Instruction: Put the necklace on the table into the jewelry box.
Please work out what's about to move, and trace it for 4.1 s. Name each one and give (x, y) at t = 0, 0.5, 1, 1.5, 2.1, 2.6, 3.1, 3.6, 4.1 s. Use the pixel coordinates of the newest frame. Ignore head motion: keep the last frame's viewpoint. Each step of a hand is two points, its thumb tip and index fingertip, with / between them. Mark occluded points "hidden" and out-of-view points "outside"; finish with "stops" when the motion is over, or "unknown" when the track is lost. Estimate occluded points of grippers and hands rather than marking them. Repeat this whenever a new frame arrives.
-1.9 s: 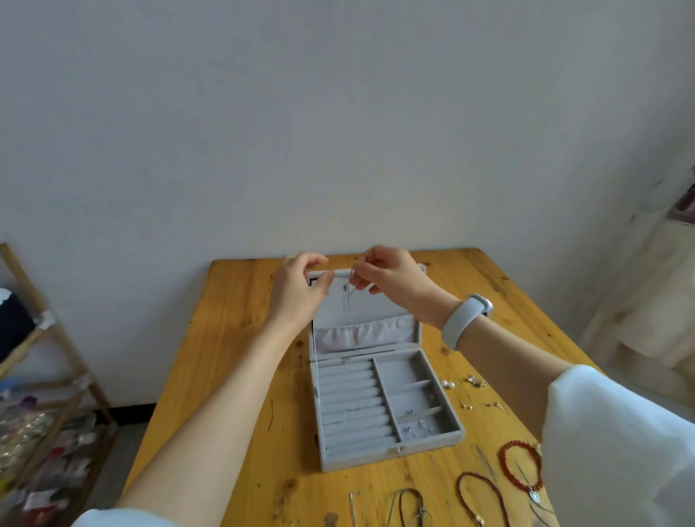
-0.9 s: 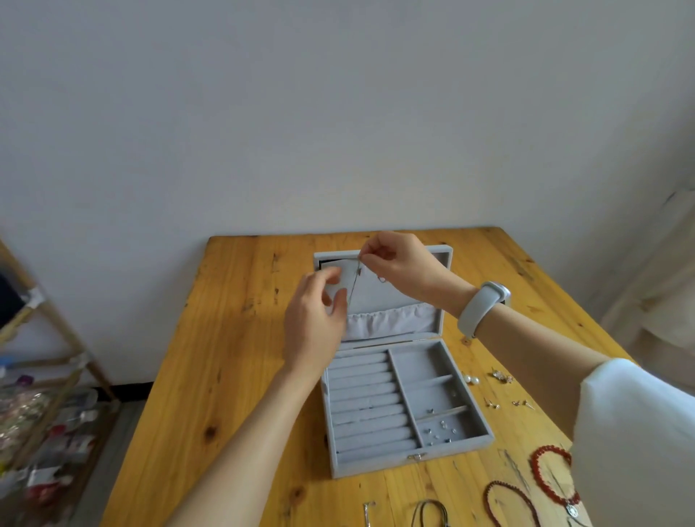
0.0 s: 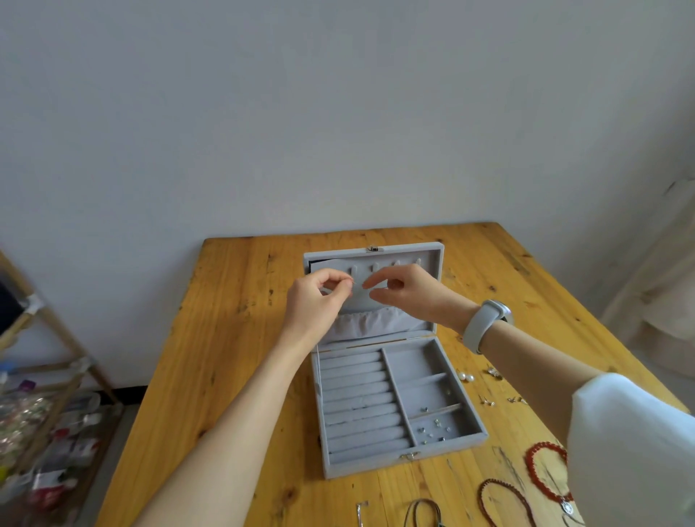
thin silver chain necklace: (356, 293) (371, 300) (362, 294) (333, 271) (330, 289) stops
blue feather earring: outside outside outside outside outside outside outside outside (390, 485)
left hand: (347, 279)/(354, 280) (326, 286)/(328, 270) (329, 279)/(332, 286) (316, 266)/(311, 282) (321, 291)/(299, 297) (308, 351)/(291, 335) outside/(238, 510) outside (261, 462)/(275, 467)
right hand: (371, 286)/(362, 285) (365, 274)/(358, 279) (357, 269)/(350, 266) (347, 260)/(353, 265) (360, 294)/(360, 293) (362, 362)/(350, 352) outside/(287, 521) outside/(301, 525) (368, 400)/(361, 406)

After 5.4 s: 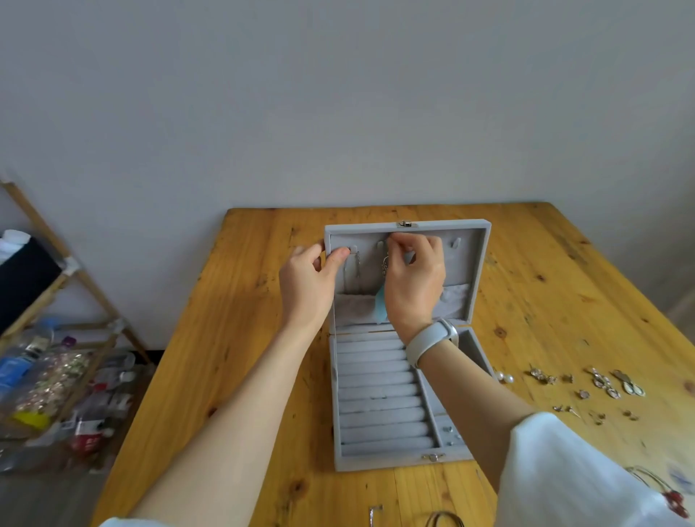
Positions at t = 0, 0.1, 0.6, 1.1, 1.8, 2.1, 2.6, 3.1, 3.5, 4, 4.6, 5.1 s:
blue feather earring: hidden hidden (321, 330) (333, 382) (422, 297) (460, 321) (398, 315) (401, 323) (457, 286) (422, 285) (425, 293) (421, 285)
left hand: (344, 246)/(328, 271) (344, 246)/(326, 272) (315, 279)/(315, 252) (338, 342)/(323, 285) (368, 329)/(378, 303) (370, 324)/(382, 301) (366, 319)/(371, 305) (366, 324)/(368, 310) (370, 321)/(373, 300) (377, 328)/(385, 297) (371, 319)/(371, 294) (371, 315)/(367, 306)
right hand: (393, 239)/(391, 235) (386, 246)/(384, 237) (393, 290)/(395, 260) (350, 346)/(346, 357) (452, 259)/(450, 265) (446, 249)/(447, 259) (405, 275)/(400, 274) (420, 281)/(420, 286) (474, 234)/(470, 243) (442, 238)/(439, 247) (433, 264)/(429, 269) (436, 243)/(433, 255)

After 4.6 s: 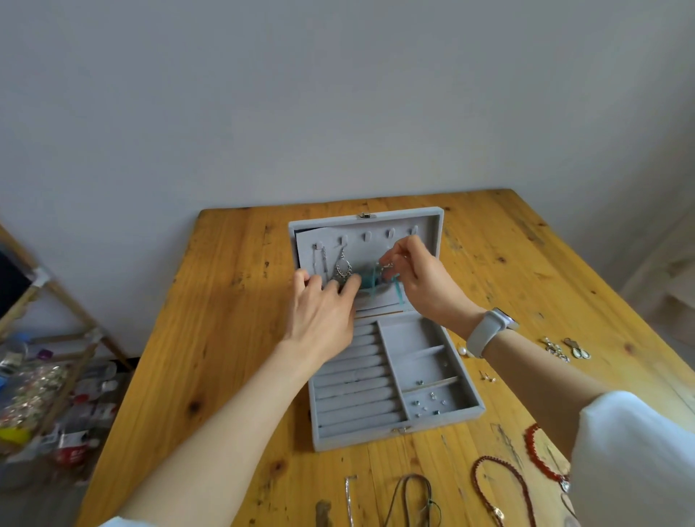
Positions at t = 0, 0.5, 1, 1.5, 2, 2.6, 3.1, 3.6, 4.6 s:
blue feather earring: (386, 278) (380, 271) (373, 279) (372, 280) (371, 259) (358, 275) (343, 274) (350, 273) (365, 264)
left hand: (341, 307)/(340, 283) (339, 303)/(336, 295) (324, 316)/(330, 302) (342, 316)/(341, 304) (330, 319)/(331, 295) (333, 318)/(336, 302) (325, 323)/(337, 301) (305, 245)/(284, 215) (303, 248)/(289, 222)
right hand: (394, 251)/(390, 257) (395, 231)/(391, 242) (380, 247)/(377, 255) (383, 243)/(381, 256) (394, 218)/(392, 228) (364, 234)/(357, 241) (351, 237)/(346, 235) (343, 259)/(345, 241) (379, 297)/(373, 287)

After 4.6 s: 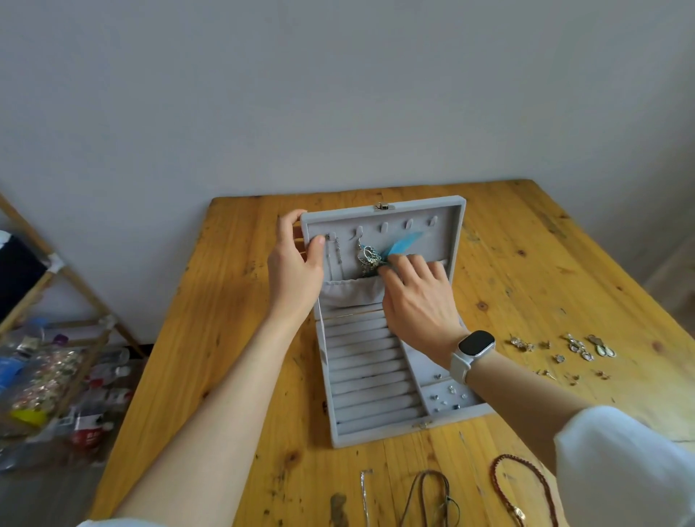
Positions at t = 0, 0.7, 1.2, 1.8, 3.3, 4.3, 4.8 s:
blue feather earring: (382, 254) (378, 267) (371, 271) stops
brown cord necklace with white pendant: (430, 500) (430, 500) (430, 500) (430, 500) (401, 233) (414, 264) (400, 255)
left hand: (320, 236)/(304, 209) (317, 243)/(300, 218) (317, 245)/(297, 222) (320, 472)/(309, 435) (395, 293)/(398, 264) (417, 244)/(415, 231) (394, 222)/(389, 226)
right hand: (396, 289)/(389, 278) (400, 285)/(392, 279) (395, 288)/(389, 277) (437, 481)/(427, 446) (436, 181)/(438, 182) (433, 231)/(430, 223) (425, 207)/(423, 210)

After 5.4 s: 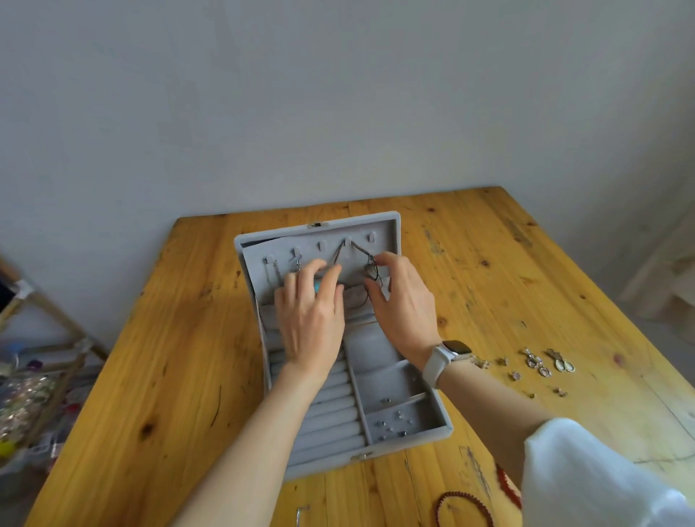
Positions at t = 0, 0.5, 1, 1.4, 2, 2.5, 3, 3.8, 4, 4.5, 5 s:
brown cord necklace with white pendant: (356, 269) (346, 265) (353, 261) (343, 260) stops
red cord necklace: (463, 510) (463, 510) (463, 510) (463, 510) outside (437, 261) (404, 214) (378, 197) (373, 195) (382, 249) (369, 261)
left hand: (333, 283)/(333, 267) (316, 317)/(324, 297) (320, 327)/(325, 308) (349, 413)/(353, 390) outside/(394, 487) (347, 288)/(358, 262) (350, 305)/(361, 261) (344, 309)/(350, 292) (349, 309)/(349, 295) (346, 309)/(348, 302) (345, 299)/(349, 297)
right hand: (369, 274)/(376, 253) (361, 301)/(362, 302) (360, 304)/(357, 295) (437, 404)/(420, 386) (483, 460)/(468, 453) (477, 130)/(459, 130) (430, 115)/(419, 111) (402, 113)/(393, 110) (400, 110)/(391, 106) (399, 196)/(392, 196) (378, 231)/(375, 229)

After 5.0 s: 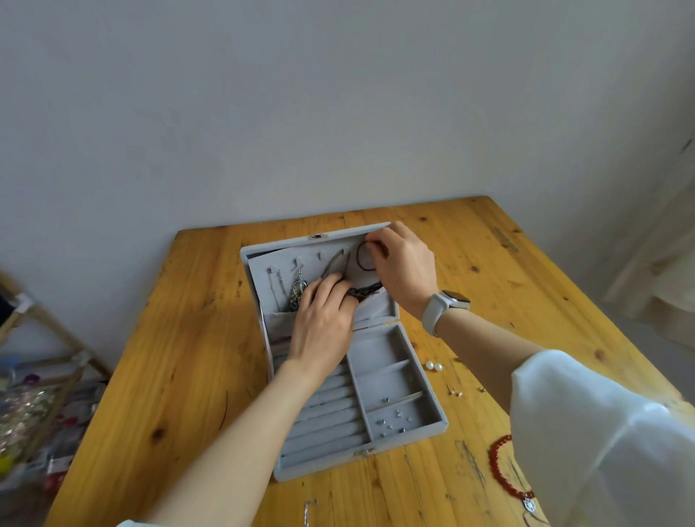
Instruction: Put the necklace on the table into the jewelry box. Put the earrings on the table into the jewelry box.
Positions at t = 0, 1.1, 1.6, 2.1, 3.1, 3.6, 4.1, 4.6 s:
pearl earring: (430, 365) (430, 365) (430, 365) (430, 365) (366, 394) (328, 411) (305, 401) (291, 344)
pearl earring: (438, 367) (438, 367) (438, 367) (438, 367) (373, 396) (333, 414) (332, 404) (350, 360)
left hand: (345, 305)/(348, 303) (340, 313)/(348, 303) (357, 392)/(352, 367) (328, 469)/(334, 437) (331, 436)/(300, 388) (321, 433)/(321, 412) (304, 411)/(298, 407) (290, 348)/(291, 339)
right hand: (375, 241)/(371, 239) (379, 303)/(364, 280) (389, 351)/(371, 330) (401, 437)/(390, 422) (434, 354)/(429, 347) (331, 411)/(325, 411) (333, 398)/(321, 399) (354, 356)/(347, 357)

